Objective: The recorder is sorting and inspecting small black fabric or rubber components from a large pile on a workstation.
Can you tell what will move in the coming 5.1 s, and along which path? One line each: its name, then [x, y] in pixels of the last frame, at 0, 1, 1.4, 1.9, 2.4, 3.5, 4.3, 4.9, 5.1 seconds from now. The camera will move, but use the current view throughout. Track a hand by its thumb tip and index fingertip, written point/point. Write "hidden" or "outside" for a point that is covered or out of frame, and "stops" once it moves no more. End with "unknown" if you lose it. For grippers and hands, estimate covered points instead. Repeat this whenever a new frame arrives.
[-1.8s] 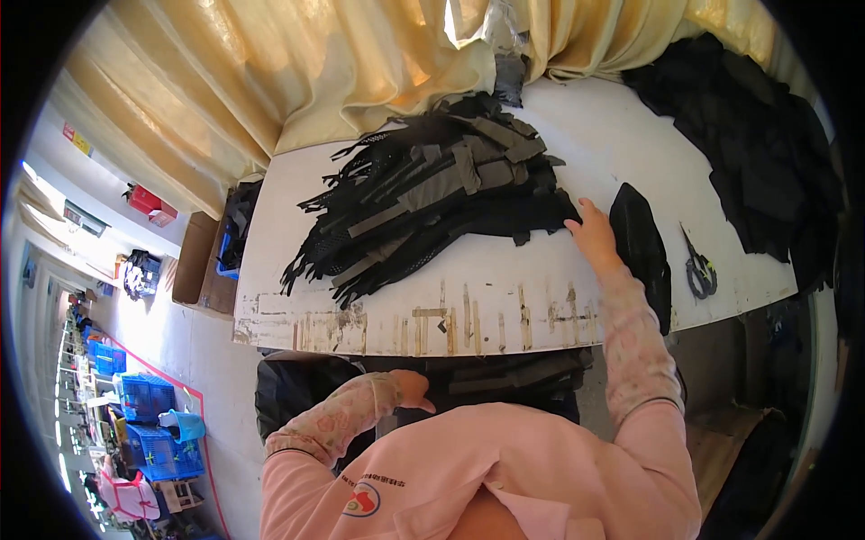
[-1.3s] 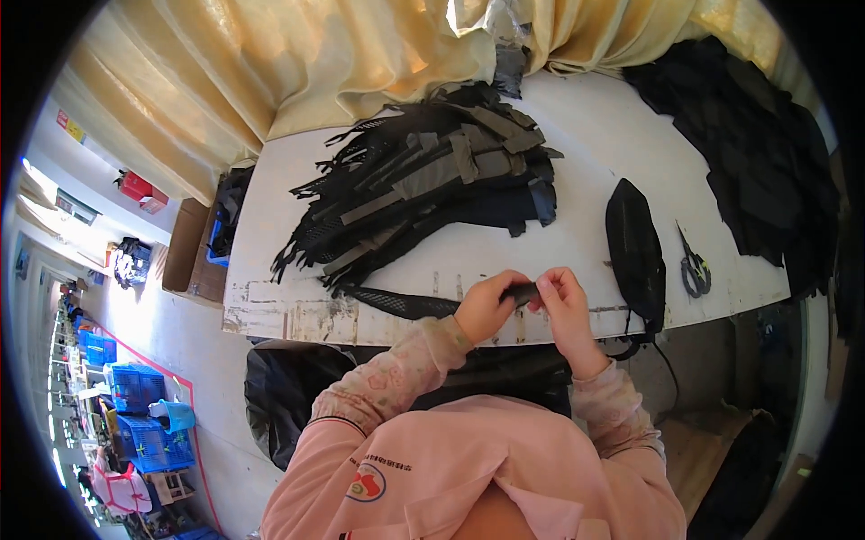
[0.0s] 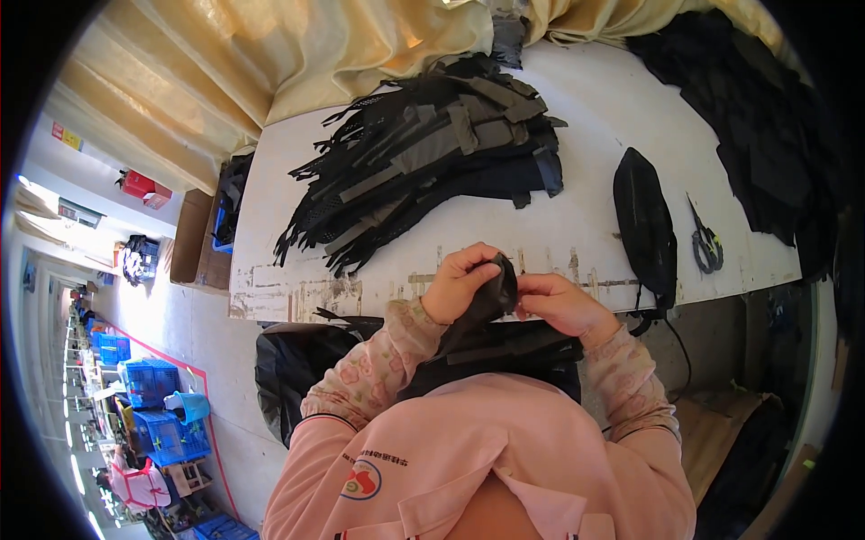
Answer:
black mesh fabric strap piece: [476, 310] [519, 344] [523, 353] [505, 351] [505, 351] hidden hidden hidden hidden
black mesh fabric strap piece: hidden [482, 175] [484, 177] [478, 292] [484, 329] [449, 318] [459, 316] [514, 342] [495, 349]
left hand: [499, 272]/[505, 269] [499, 367]/[498, 348] [494, 371]/[493, 351] [518, 266]/[522, 261] [517, 295]/[506, 292] [456, 271]/[466, 267] [490, 305]/[497, 292] [424, 371]/[418, 370] [416, 375]/[398, 360]
right hand: [525, 288]/[519, 293] [582, 336]/[594, 326] [556, 183]/[572, 169] [520, 273]/[537, 247] [524, 264]/[530, 265] [481, 284]/[482, 292] [506, 277]/[514, 268] [595, 313]/[610, 309] [592, 297]/[611, 292]

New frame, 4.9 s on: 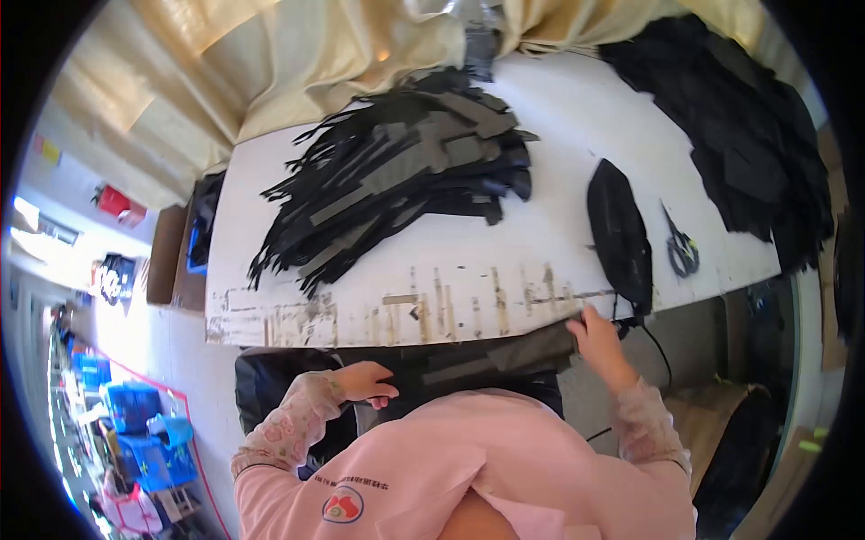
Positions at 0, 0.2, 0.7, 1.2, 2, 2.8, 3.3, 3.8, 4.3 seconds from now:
black mesh fabric strap piece: [487, 362] [469, 371] [469, 371] [469, 371] [469, 371] hidden hidden hidden hidden
black mesh fabric strap piece: [403, 167] [403, 167] [385, 184] [445, 324] [459, 335] [442, 342] [448, 356] [467, 379] [467, 379]
black mesh fabric strap piece: hidden hidden hidden [406, 172] [406, 172] [406, 172] [406, 172] [403, 170] [456, 288]
left hand: [400, 394]/[395, 394] [393, 399]/[374, 385] [401, 199]/[382, 170] [483, 268]/[477, 267] [485, 303]/[482, 298] [475, 309]/[477, 300] [485, 322]/[483, 321] [398, 195]/[393, 169] [454, 286]/[443, 255]
right hand: [567, 325]/[581, 320] [563, 311]/[581, 303] [420, 175]/[428, 172] [493, 273]/[497, 248] [498, 270]/[497, 283] [492, 301]/[499, 295] [502, 312]/[513, 317] [508, 254]/[516, 253] [483, 251]/[492, 230]

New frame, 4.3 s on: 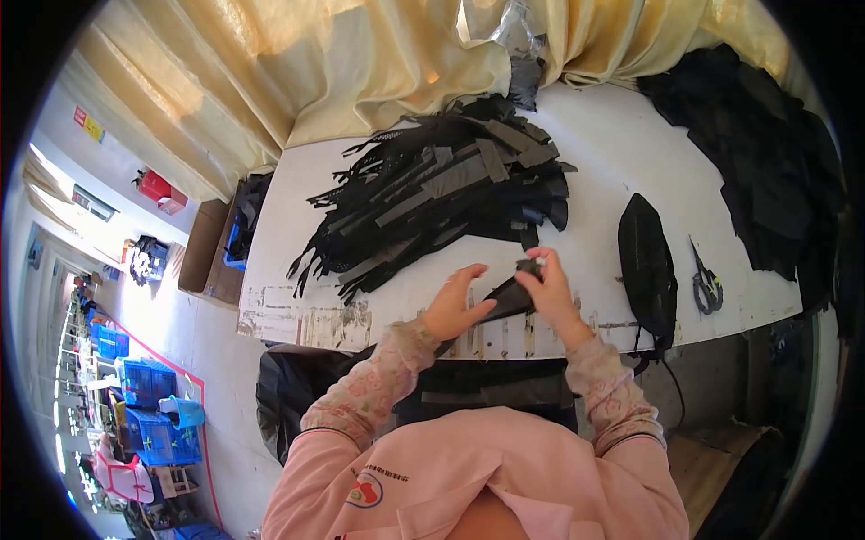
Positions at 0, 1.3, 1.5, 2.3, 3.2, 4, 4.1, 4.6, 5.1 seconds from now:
black mesh fabric strap piece: [493, 305] [492, 343] [481, 333] [477, 354] [499, 377] [495, 388] stops
black mesh fabric strap piece: hidden hidden hidden hidden hidden [491, 243] [478, 264] [468, 329] [468, 335]
left hand: [492, 303]/[485, 272] [519, 326]/[515, 322] [507, 314]/[512, 310] [510, 333]/[513, 328] [484, 399]/[487, 390] [473, 261]/[465, 249] [465, 281]/[459, 268] [493, 285]/[496, 284] [492, 307]/[480, 306]
right hand: [523, 272]/[533, 254] [531, 301]/[528, 309] [529, 314]/[520, 316] [530, 314]/[535, 313] [572, 340]/[574, 337] [537, 251]/[555, 221] [524, 248]/[537, 223] [498, 309]/[507, 285] [506, 296]/[512, 292]

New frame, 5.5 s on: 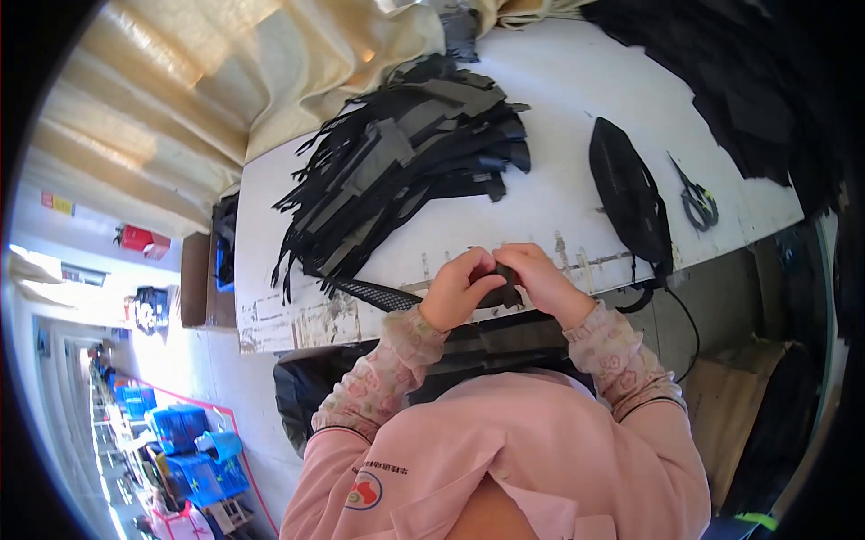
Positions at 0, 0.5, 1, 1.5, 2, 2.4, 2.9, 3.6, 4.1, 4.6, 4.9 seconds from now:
black mesh fabric strap piece: [453, 300] [444, 305] [453, 294] [452, 308] [485, 296] [495, 354] stops
black mesh fabric strap piece: hidden hidden hidden hidden hidden [411, 177] [400, 194] [456, 316] [444, 312] stops
left hand: [494, 278]/[489, 271] [457, 251]/[469, 244] [471, 259]/[479, 247] [487, 265]/[492, 266] [432, 347]/[432, 346] [394, 221]/[388, 211] [417, 200]/[414, 190] [495, 278]/[489, 275] [492, 292]/[488, 284] [495, 284]/[488, 277] [489, 279]/[485, 274]
right hand: [504, 254]/[500, 265] [500, 267]/[490, 265] [497, 268]/[501, 266] [497, 271]/[508, 265] [583, 261]/[599, 258] [584, 352]/[593, 337] [513, 252]/[525, 217] [503, 256]/[508, 253] [504, 261]/[514, 257] [498, 261]/[503, 268] [502, 251]/[498, 260]

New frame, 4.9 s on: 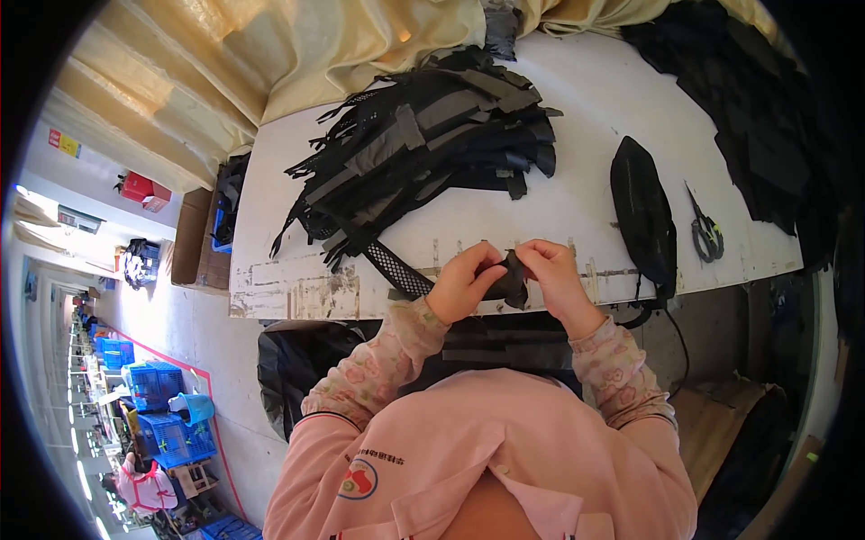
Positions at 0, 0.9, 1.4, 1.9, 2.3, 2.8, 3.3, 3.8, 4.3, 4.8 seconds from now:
black mesh fabric strap piece: [457, 297] [456, 305] [464, 313] [463, 308] [474, 340] [491, 355] stops
black mesh fabric strap piece: [378, 148] [378, 148] [378, 148] [378, 148] [378, 148] [366, 145] [454, 276] [468, 326] [454, 303] [465, 289]
left hand: [503, 275]/[498, 269] [494, 269]/[497, 266] [512, 278]/[514, 274] [509, 294]/[505, 289] [435, 356]/[425, 343] [385, 157]/[375, 145] [488, 256]/[485, 236] [505, 269]/[494, 264] [501, 272]/[502, 265] [484, 256]/[498, 244]
right hand: [519, 249]/[514, 257] [515, 261]/[516, 254] [508, 244]/[513, 240] [517, 247]/[523, 249] [579, 308]/[592, 310] [557, 303]/[568, 289] [504, 239]/[511, 211] [513, 246]/[518, 243] [525, 252]/[519, 258] [511, 264]/[511, 265]

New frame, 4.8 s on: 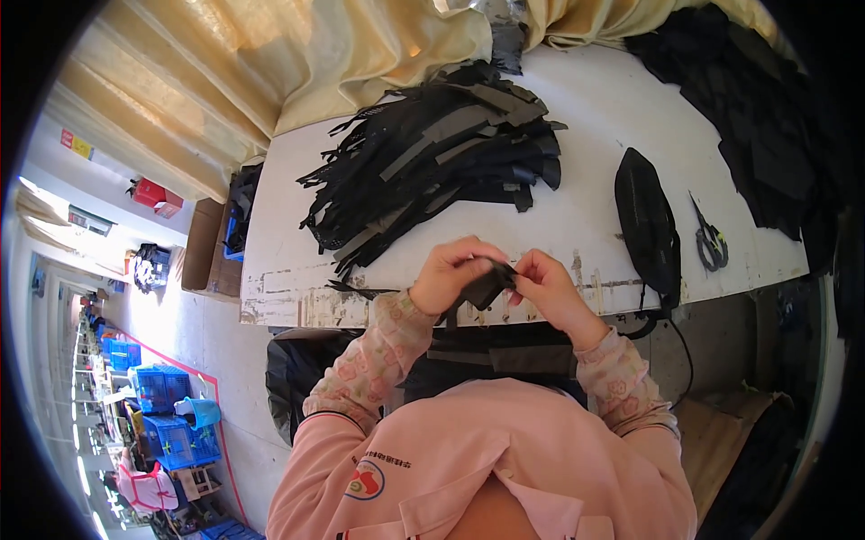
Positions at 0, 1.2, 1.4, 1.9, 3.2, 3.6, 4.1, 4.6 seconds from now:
black mesh fabric strap piece: [466, 297] [492, 354] [500, 354] stops
black mesh fabric strap piece: hidden [432, 135] [432, 135] [496, 180] [481, 309] [486, 309] [483, 304] [486, 312]
left hand: [488, 267]/[502, 256] [431, 365]/[425, 352] [445, 260]/[440, 248] [449, 238]/[451, 230] [530, 291]/[518, 287] [513, 274]/[521, 270] [501, 264]/[510, 257] [518, 269]/[521, 278]
right hand: [515, 276]/[515, 276] [583, 340]/[599, 336] [580, 312]/[599, 308] [546, 222]/[528, 230] [539, 249]/[547, 259] [534, 268]/[526, 270] [526, 281]/[528, 276] [524, 280]/[533, 279]

